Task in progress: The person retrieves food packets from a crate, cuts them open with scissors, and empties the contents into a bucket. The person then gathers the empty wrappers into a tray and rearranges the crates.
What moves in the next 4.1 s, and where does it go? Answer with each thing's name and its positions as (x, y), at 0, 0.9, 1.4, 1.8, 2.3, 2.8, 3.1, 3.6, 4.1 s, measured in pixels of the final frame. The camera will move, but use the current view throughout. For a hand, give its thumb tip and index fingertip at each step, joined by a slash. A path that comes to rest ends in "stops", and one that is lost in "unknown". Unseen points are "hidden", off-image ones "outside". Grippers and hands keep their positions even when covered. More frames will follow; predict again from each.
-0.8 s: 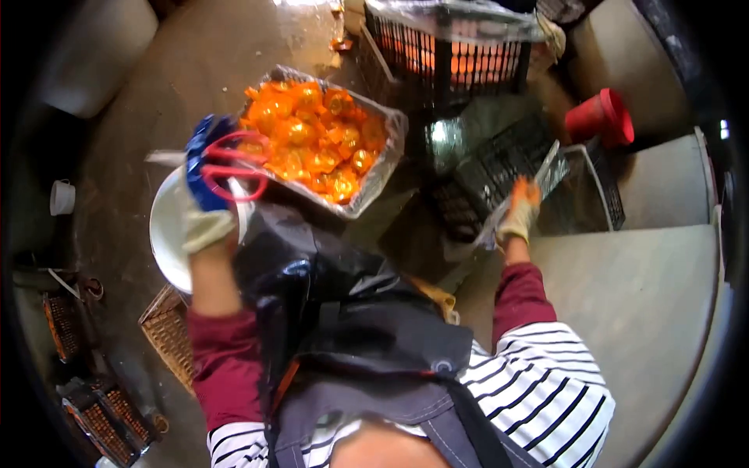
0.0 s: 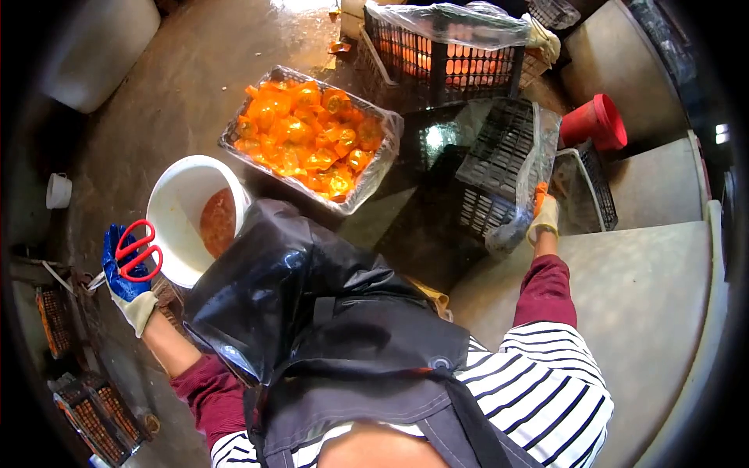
red-handled scissors: (131, 255) (125, 259) (147, 261) (185, 192) (253, 144) (339, 131) (389, 140) (374, 140) (355, 152)
empty black crate with clear plastic liner: (506, 173) (458, 170) stops
empty rectangular wicker basket: (171, 309) (171, 309) (171, 309) (171, 309) (188, 371) (182, 376) (173, 368) (137, 398) (137, 398)
left hand: (108, 251)/(111, 231) (94, 253)/(101, 231) (130, 246)/(123, 230) (121, 340)/(114, 336) (248, 374)/(248, 380) (237, 379)/(242, 382) (212, 367)/(216, 371) (58, 253)/(46, 227) (131, 243)/(130, 226)
right hand: (542, 184)/(533, 198) (424, 129)/(420, 127) (148, 254)/(139, 240) (179, 213)/(179, 201) (246, 161)/(248, 156) (327, 139)/(324, 136) (382, 124)/(367, 130) (370, 125)/(358, 132) (345, 134)/(335, 132)

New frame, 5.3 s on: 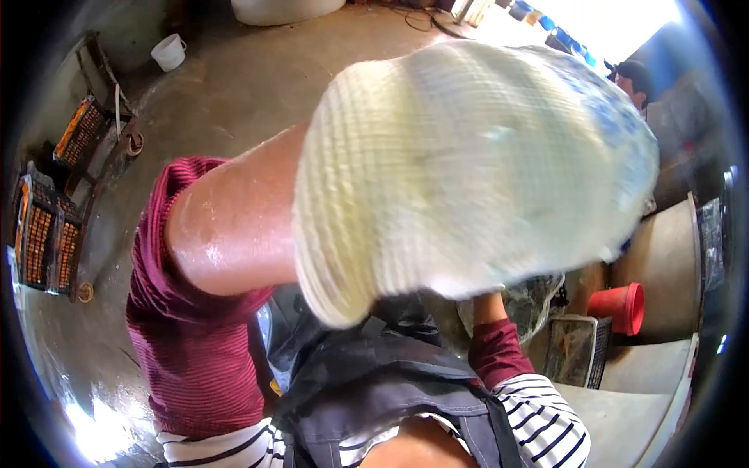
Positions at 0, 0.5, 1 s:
left hand: (452, 201)/(480, 150) (583, 234)/(600, 201) (536, 227)/(556, 192)
right hand: (482, 219)/(469, 212) (475, 226)/(463, 219) (476, 236)/(467, 228)

